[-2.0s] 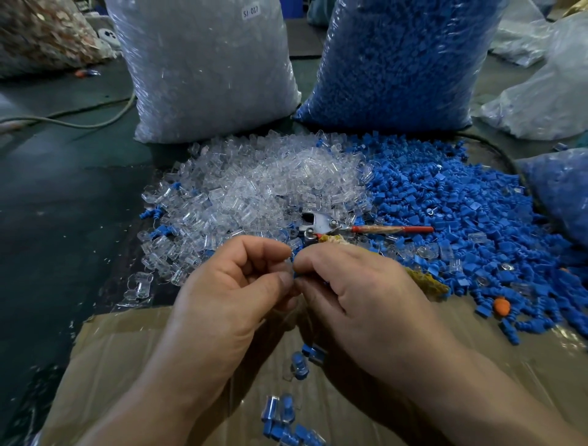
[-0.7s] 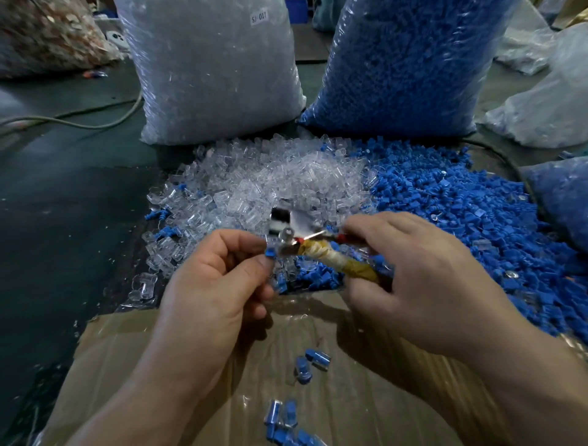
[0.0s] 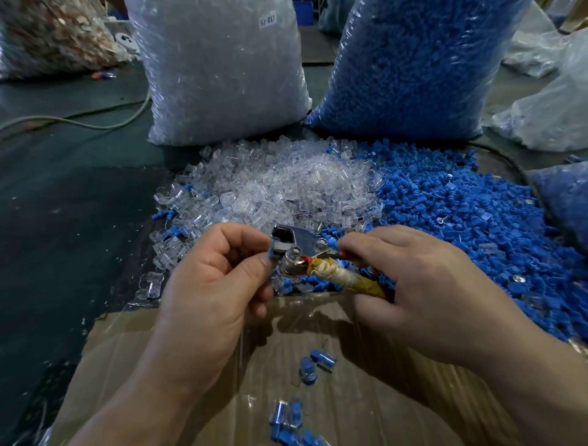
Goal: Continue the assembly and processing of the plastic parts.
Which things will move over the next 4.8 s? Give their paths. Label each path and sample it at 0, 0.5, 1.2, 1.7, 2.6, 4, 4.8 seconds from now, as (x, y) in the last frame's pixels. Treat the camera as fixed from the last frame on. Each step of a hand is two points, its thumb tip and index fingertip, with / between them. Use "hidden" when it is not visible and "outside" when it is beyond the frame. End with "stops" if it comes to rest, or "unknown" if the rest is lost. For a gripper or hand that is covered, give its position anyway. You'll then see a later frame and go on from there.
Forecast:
pliers with red and yellow handles: (329, 264) (345, 254) (357, 242) stops
blue and clear plastic part: (272, 253) (267, 257) (305, 267) (312, 311) (282, 386) stops
blue and clear plastic part: hidden hidden hidden hidden hidden (312, 267) (302, 282)
left hand: (262, 259)/(273, 248) (262, 266)/(271, 258) (294, 267)/(308, 268) (309, 319)/(312, 300) (297, 290)/(290, 269) (313, 295)/(278, 284) (305, 292)/(307, 283)
right hand: (348, 296)/(332, 244) (352, 280)/(351, 230) (326, 262)/(328, 274) (322, 295)/(343, 307) (290, 288)/(305, 271) (318, 266)/(306, 258) (306, 276)/(300, 269)

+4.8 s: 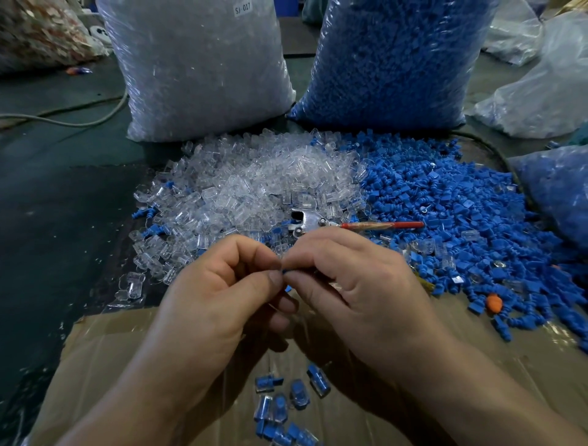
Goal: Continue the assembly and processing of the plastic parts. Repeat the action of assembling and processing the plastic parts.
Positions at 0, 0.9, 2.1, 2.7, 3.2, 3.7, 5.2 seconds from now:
pliers with red and yellow handles: (334, 227) (327, 239) (328, 223) (317, 262) (320, 270) (324, 249) (341, 239)
blue and clear plastic part: (284, 276) (273, 267) (263, 255) (261, 247) (264, 260) (277, 278) hidden
left hand: (286, 286)/(289, 277) (274, 287)/(276, 268) (264, 265)/(266, 253) (264, 264)/(261, 245) (259, 266)/(259, 247) (271, 279)/(279, 269) (283, 349)/(295, 325)
right hand: (288, 270)/(282, 263) (327, 262)/(335, 216) (327, 258)/(333, 199) (335, 293)/(307, 238) (319, 292)/(327, 281) (317, 277)/(324, 230) (304, 361)/(342, 357)

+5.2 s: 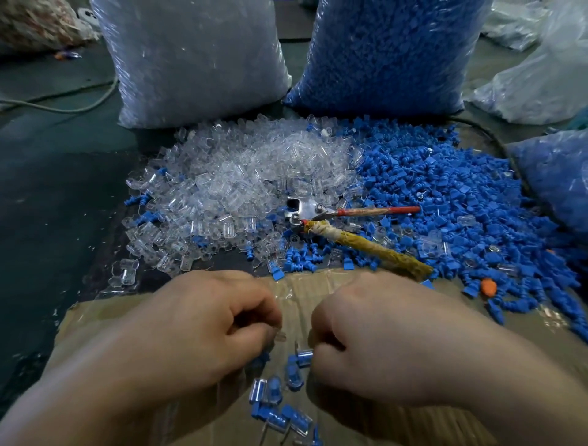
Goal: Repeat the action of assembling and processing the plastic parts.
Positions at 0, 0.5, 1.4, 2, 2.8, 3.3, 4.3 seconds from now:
pliers with red and yellow handles: (342, 226) (342, 226) (342, 226) (342, 226) (342, 226) (342, 226) (326, 223)
blue and clear plastic part: hidden hidden hidden hidden (286, 260) (282, 262) (274, 259)
left hand: (277, 335)/(290, 312) (288, 318)/(288, 303) (261, 266)/(266, 253) (265, 265)/(272, 249) (273, 267)/(281, 257) (268, 257)/(272, 250) (271, 268)/(276, 254)
right hand: (298, 347)/(337, 343) (292, 311)/(318, 313) (318, 268)/(309, 270) (314, 304)/(321, 304) (295, 262)/(292, 247) (287, 249)/(286, 253) (318, 255)/(333, 196)

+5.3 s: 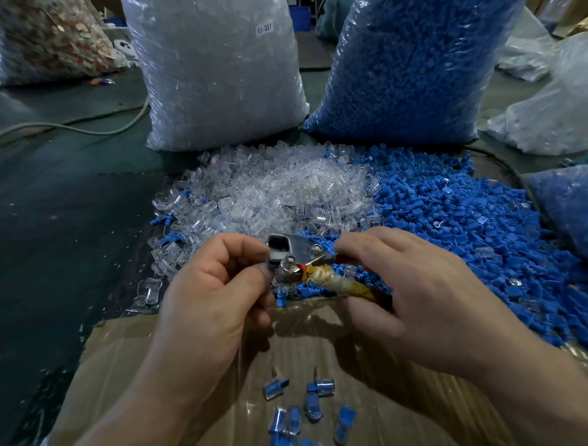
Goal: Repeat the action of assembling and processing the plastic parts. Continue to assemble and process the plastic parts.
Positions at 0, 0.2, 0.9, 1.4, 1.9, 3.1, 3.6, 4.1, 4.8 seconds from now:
pliers with red and yellow handles: (329, 271) (329, 273) (337, 266) (347, 252) (361, 248) stops
blue and clear plastic part: (271, 267) (271, 264) (264, 262) (295, 288) (307, 278) (295, 362) stops
left hand: (265, 269)/(275, 258) (262, 270)/(272, 257) (258, 269)/(264, 259) (290, 286)/(300, 277) (303, 268)/(305, 270) (301, 306)/(291, 280) (294, 292)/(293, 287) (283, 273)/(289, 275) (287, 281)/(292, 275)
right hand: (344, 297)/(329, 247) (342, 301)/(325, 249) (338, 293)/(341, 245) (328, 272)/(333, 242) (319, 286)/(320, 283) (290, 289)/(301, 271) (293, 283)/(300, 272) (282, 296)/(283, 268) (325, 270)/(326, 226)

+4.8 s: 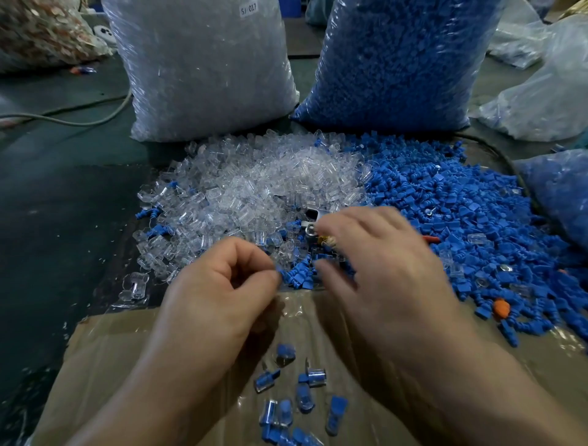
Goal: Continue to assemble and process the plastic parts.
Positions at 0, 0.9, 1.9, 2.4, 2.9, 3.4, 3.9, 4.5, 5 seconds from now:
pliers with red and yellow handles: (322, 230) (350, 216) (321, 250) (313, 257) (322, 255) (342, 235) stops
blue and clear plastic part: (279, 271) (270, 257) (253, 240) (249, 239) (247, 237) (284, 273) (290, 274) (291, 376) (291, 376)
left hand: (276, 272)/(280, 266) (270, 267)/(271, 260) (257, 248)/(250, 241) (247, 254)/(248, 244) (234, 244)/(237, 239) (276, 275)/(280, 268) (281, 256)/(288, 290) (287, 345)/(285, 334) (281, 283)/(281, 275)
right hand: (314, 260)/(315, 215) (331, 253)/(347, 207) (343, 285)/(332, 249) (332, 296)/(316, 241) (331, 286)/(327, 255) (330, 252)/(350, 216) (298, 268)/(310, 284) (302, 294)/(337, 304) (276, 282)/(288, 276)

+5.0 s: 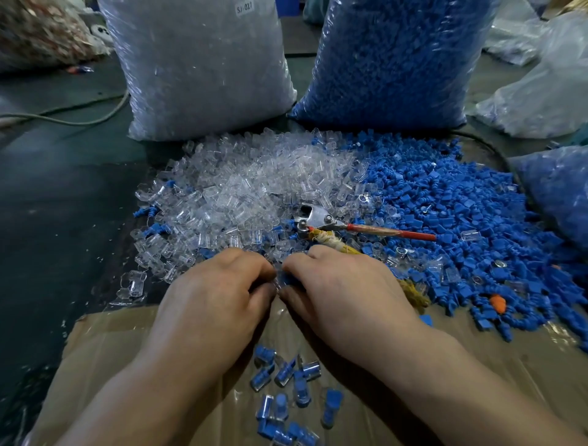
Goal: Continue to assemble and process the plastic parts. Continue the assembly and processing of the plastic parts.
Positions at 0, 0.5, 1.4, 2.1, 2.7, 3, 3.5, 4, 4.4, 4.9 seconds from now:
pliers with red and yellow handles: (342, 235) (342, 235) (342, 235) (342, 235) (339, 236) (343, 233) (310, 251) (309, 257) (324, 243) (321, 227)
blue and clear plastic part: hidden (282, 280) (277, 266) (282, 270) (271, 262) (270, 255) (250, 244) (249, 250) (271, 268) (289, 264)
left hand: (277, 280)/(278, 272) (279, 294)/(266, 285) (280, 272)/(278, 261) (281, 279)/(290, 260) (270, 274)/(272, 254) (272, 269)/(271, 250) (247, 255)/(248, 236) (240, 257)/(246, 239) (265, 272)/(272, 262) (289, 257)/(289, 257)
right hand: (272, 279)/(285, 273) (280, 281)/(281, 272) (282, 268)/(278, 265) (286, 275)/(275, 266) (336, 262)/(352, 214) (347, 254)/(357, 219) (340, 285)/(316, 230) (330, 289)/(317, 255) (325, 268)/(336, 220) (297, 276)/(303, 272)

